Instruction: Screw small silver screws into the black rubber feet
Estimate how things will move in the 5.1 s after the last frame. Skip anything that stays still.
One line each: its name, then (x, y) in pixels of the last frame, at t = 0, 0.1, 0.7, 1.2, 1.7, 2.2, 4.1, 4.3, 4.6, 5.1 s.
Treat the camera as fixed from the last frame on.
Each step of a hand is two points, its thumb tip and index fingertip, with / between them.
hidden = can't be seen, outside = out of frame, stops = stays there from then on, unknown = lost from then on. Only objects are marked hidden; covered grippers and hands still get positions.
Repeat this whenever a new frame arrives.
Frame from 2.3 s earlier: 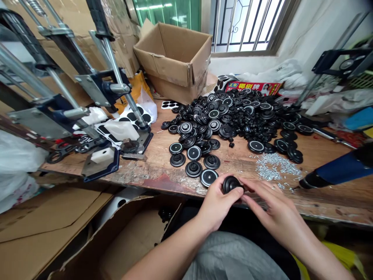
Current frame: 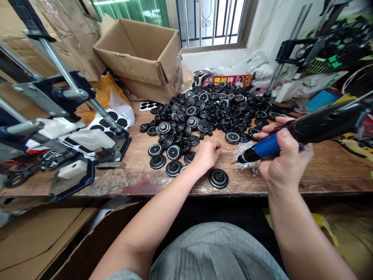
blue and black electric screwdriver: (294, 135) (304, 145) (298, 161) (291, 181) (252, 144) (233, 134) (271, 147) (292, 157) stops
black ridged rubber foot: (219, 179) (219, 179) (219, 179) (219, 179) (218, 180) (216, 177) (200, 181) stops
black rubber foot with white ring: (184, 170) (184, 170) (184, 170) (184, 170) (184, 170) (184, 170) (189, 176) (192, 177) (205, 183) (202, 186)
left hand: (222, 150)/(223, 153) (226, 152)/(225, 156) (218, 172)/(217, 182) (219, 171)/(218, 187) (224, 180)/(222, 173) (223, 178)/(222, 170) (186, 184)/(192, 176) (188, 191)/(194, 183) (201, 196)/(198, 179) (200, 180)/(206, 179)
right hand: (279, 130)/(280, 122) (323, 134)/(299, 122) unknown

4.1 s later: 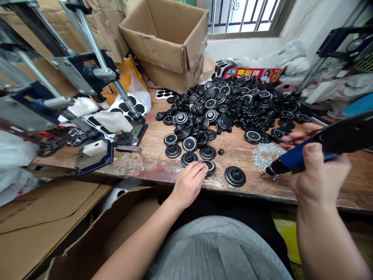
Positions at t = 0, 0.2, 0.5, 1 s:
blue and black electric screwdriver: (319, 148) (352, 162) stops
black rubber foot with white ring: (208, 167) (214, 168) (229, 177) (225, 179)
left hand: (204, 175)/(212, 168) (207, 182)/(217, 176) (223, 189)/(222, 172) (224, 173)/(227, 173)

